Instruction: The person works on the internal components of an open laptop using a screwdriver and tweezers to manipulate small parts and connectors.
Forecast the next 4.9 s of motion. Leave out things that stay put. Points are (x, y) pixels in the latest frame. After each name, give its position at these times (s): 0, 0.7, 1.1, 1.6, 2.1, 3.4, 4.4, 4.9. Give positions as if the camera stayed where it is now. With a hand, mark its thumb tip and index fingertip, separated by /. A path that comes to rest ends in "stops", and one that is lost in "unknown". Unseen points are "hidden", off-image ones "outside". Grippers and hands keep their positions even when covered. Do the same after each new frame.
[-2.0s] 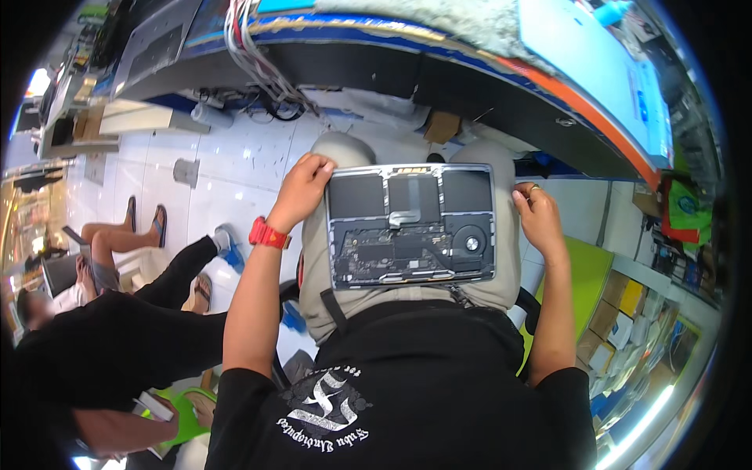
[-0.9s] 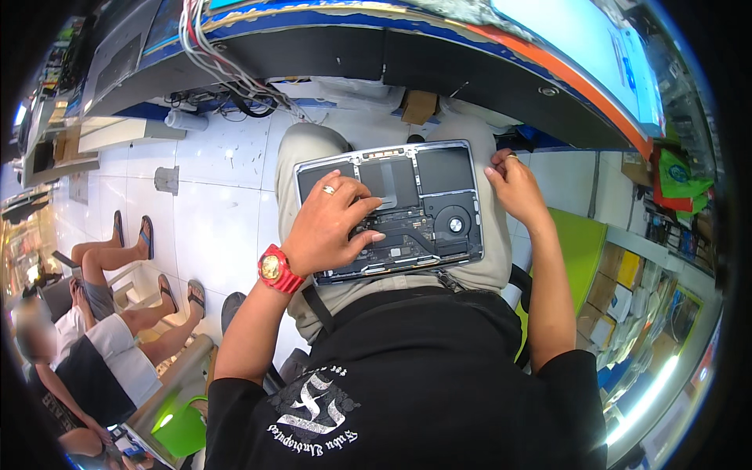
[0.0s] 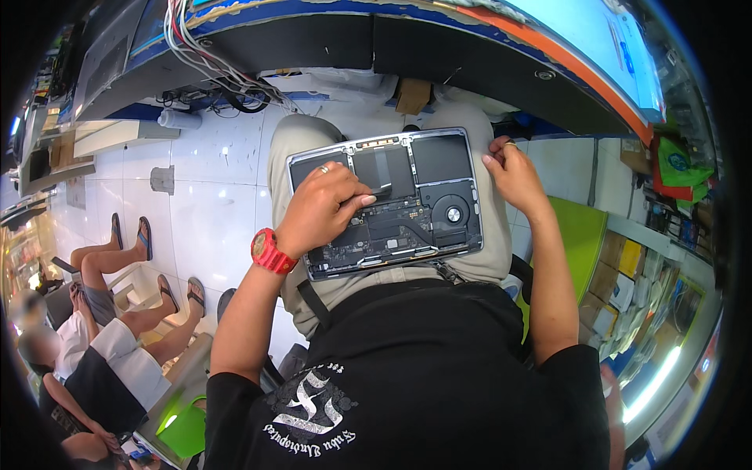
open laptop: (388, 204) (388, 204) (388, 204) (388, 196) (392, 194) (392, 193) (392, 192) (392, 187)
blue-handled screwdriver: hidden hidden hidden (630, 59) hidden (349, 259) hidden hidden
left hand: (366, 200)/(365, 193) (361, 188)/(362, 185) (320, 201)/(323, 184) (314, 267)/(294, 243) (331, 273)/(311, 258) (331, 274)/(314, 261) stops
right hand: (486, 157)/(492, 151) (487, 156)/(494, 151) (509, 145)/(512, 141) (639, 62)/(638, 59) (636, 43)/(642, 39) (354, 265)/(350, 255) (340, 284)/(339, 274) (344, 274)/(343, 269)

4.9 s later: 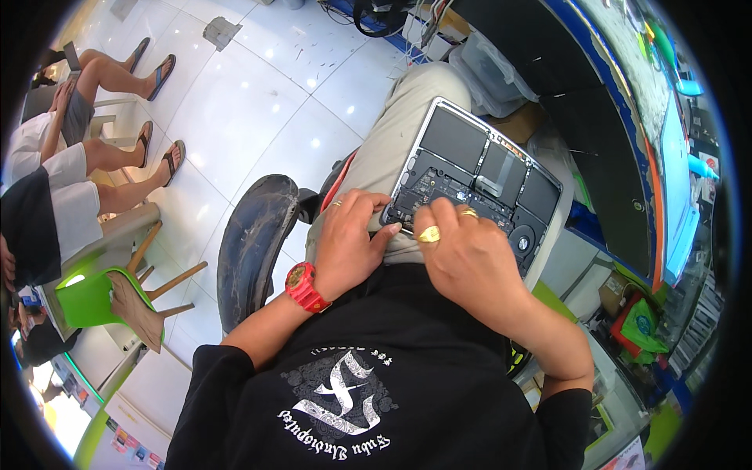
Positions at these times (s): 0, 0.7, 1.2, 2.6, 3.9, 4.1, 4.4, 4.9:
blue-handled screwdriver: hidden hidden (469, 207) (429, 201) (425, 184) (392, 186) (350, 190) (517, 38)
left hand: (393, 229)/(386, 203) (394, 227)/(386, 202) (386, 225)/(386, 203) (397, 226)/(390, 199) (396, 227)/(390, 190) (427, 243)/(426, 196) (373, 186)/(368, 205) (514, 48)/(501, 43)
right hand: (430, 235)/(437, 230) (450, 238)/(441, 219) (472, 217)/(483, 207) (433, 210)/(439, 200) (415, 194)/(426, 180) (398, 225)/(407, 202) unknown

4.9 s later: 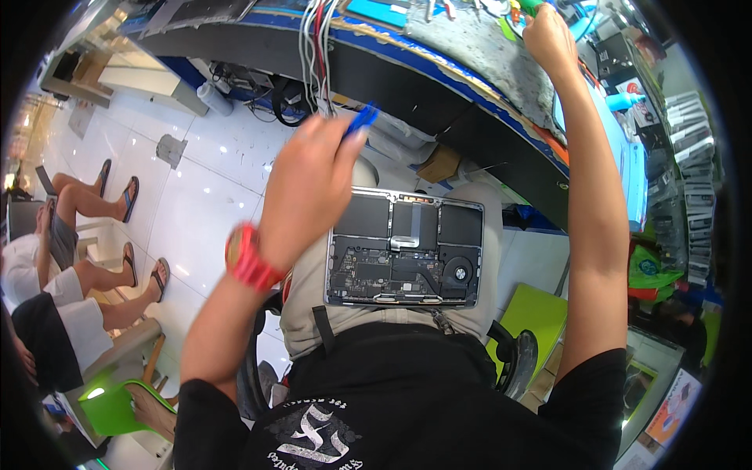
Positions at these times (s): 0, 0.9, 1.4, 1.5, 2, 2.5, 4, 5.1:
green-handled screwdriver: (532, 7) (547, 209) (379, 277) (364, 276) (350, 270) (341, 273) (343, 280) (378, 291)
left hand: (356, 135)/(352, 131) (425, 8)/outside (323, 290)/(315, 278) (328, 295)/(321, 281) (329, 293)/(328, 278) stops
right hand: (531, 20)/(541, 13) (554, 203)/(562, 180) (379, 282)/(374, 269) (364, 279)/(360, 268) (350, 274)/(348, 262) (340, 279)/(336, 265) (358, 280)/(335, 269) (380, 293)/(373, 276)

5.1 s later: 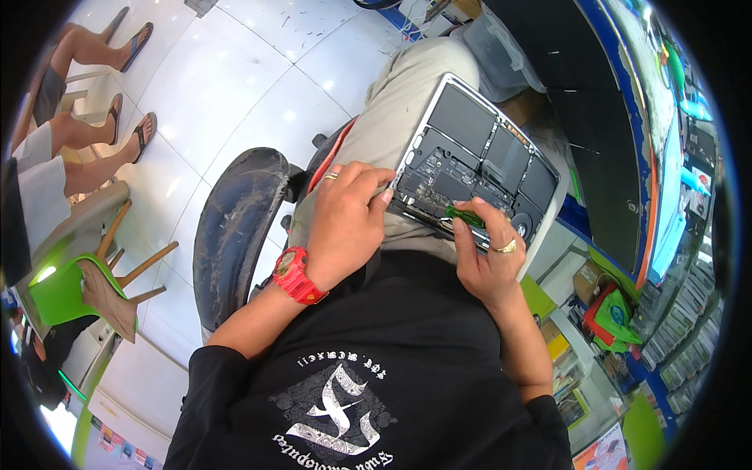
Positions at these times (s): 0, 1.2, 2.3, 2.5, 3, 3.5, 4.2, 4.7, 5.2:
green-handled screwdriver: (461, 215) (442, 216) (431, 205) (437, 209) (446, 213) (430, 201) (416, 195) (423, 194) (458, 175)
right hand: (454, 218)/(472, 197) (444, 224)/(448, 200) (438, 212)/(433, 186) (440, 215)/(439, 190) (446, 217)/(453, 194) (432, 206)/(437, 177) (416, 200)/(419, 168) (419, 202)/(424, 164) (450, 177)/(470, 143)

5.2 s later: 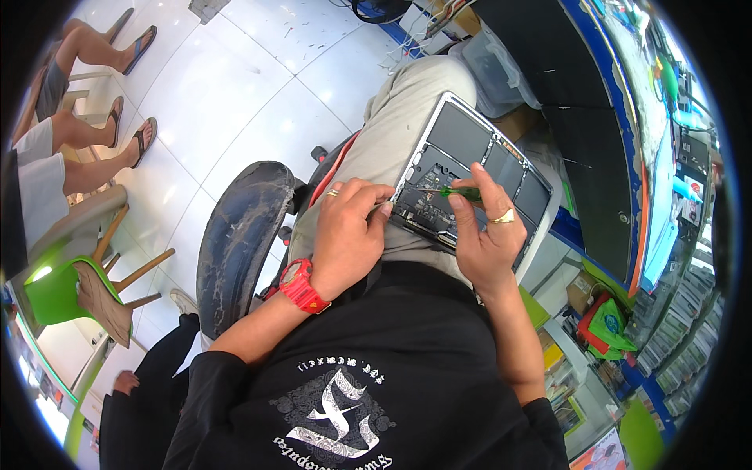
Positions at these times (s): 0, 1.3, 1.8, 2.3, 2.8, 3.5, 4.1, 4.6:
green-handled screwdriver: (456, 192) (436, 200) (439, 218) (431, 210) (481, 237) (512, 236) stops
right hand: (448, 193)/(468, 161) (438, 206)/(443, 180) (434, 222)/(448, 193) (429, 216)/(439, 187) (478, 241)/(501, 215) (518, 237)/(532, 213) stops

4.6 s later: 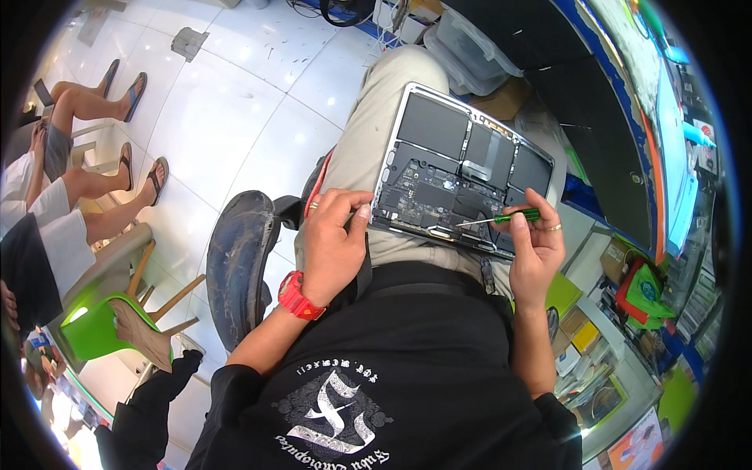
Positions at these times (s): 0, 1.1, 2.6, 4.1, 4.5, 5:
green-handled screwdriver: (508, 217) (563, 244) (561, 242) (559, 240) (567, 242) (694, 196)
left hand: (363, 210)/(367, 198) (363, 198)/(361, 184) (370, 191)/(369, 177) (410, 185)/(414, 183) stops
right hand: (515, 217)/(524, 189) (570, 237)/(562, 224) (569, 234)/(560, 222) (569, 233)/(560, 220) (585, 230)/(578, 213) (685, 185)/(692, 190)

